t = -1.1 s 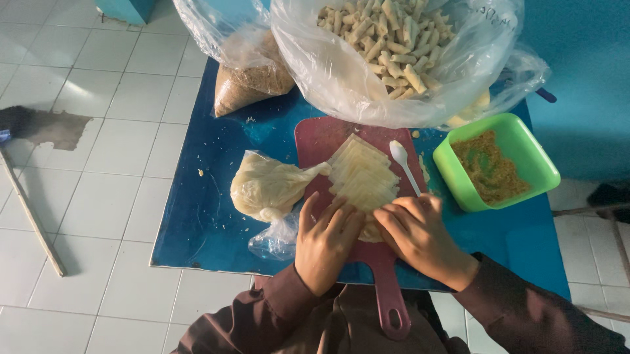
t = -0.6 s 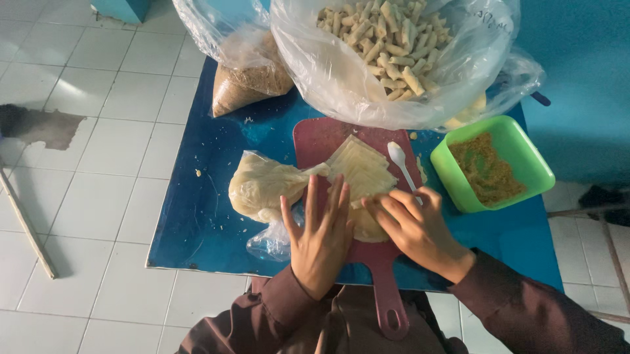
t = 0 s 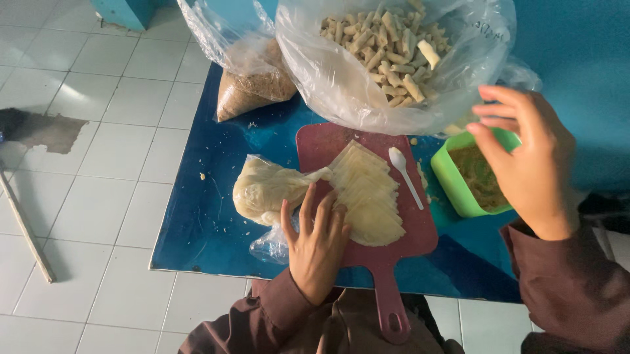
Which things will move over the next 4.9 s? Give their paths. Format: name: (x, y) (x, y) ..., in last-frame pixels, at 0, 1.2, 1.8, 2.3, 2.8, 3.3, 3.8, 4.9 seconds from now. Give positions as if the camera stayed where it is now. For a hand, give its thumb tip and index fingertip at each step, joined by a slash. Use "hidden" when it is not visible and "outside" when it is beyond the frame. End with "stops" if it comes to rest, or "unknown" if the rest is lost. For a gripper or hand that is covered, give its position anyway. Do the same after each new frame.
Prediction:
left hand: (345, 227)/(339, 208) (350, 237)/(335, 222) (352, 230)/(345, 225) (356, 229)/(350, 225) (357, 234)/(358, 219) (366, 234)/(357, 215) (368, 232)/(357, 211) (353, 245)/(362, 232)
right hand: (474, 129)/(486, 99) (480, 165)/(479, 158) (376, 234)/(369, 223) (378, 232)/(378, 220) (397, 236)/(403, 229) (395, 232)/(399, 225) (382, 230)/(382, 216) (379, 236)/(371, 226)

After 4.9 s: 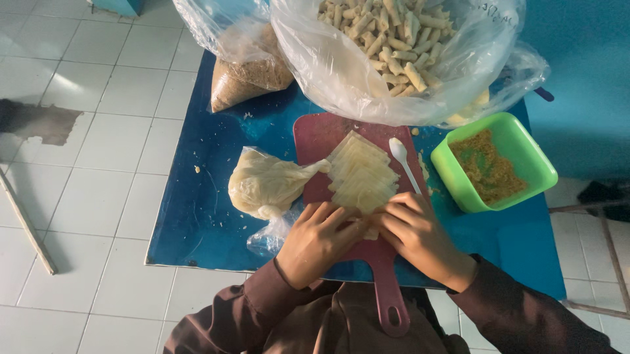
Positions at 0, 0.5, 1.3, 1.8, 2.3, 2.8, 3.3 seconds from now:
pale spring roll wrapper: (369, 218) (365, 209) (368, 208) (367, 211) (369, 204) (370, 199) (370, 197)
left hand: (353, 239)/(362, 225) (359, 219)/(351, 211) (348, 231)/(362, 214) (358, 217)/(359, 204) (358, 212)/(361, 195) (355, 217)/(361, 199) (359, 208)/(358, 179)
right hand: (380, 229)/(371, 219) (374, 219)/(372, 206) (379, 229)/(372, 217) (374, 225)/(376, 217) (383, 215)/(378, 204) (378, 215)/(370, 199) (384, 213)/(372, 198)

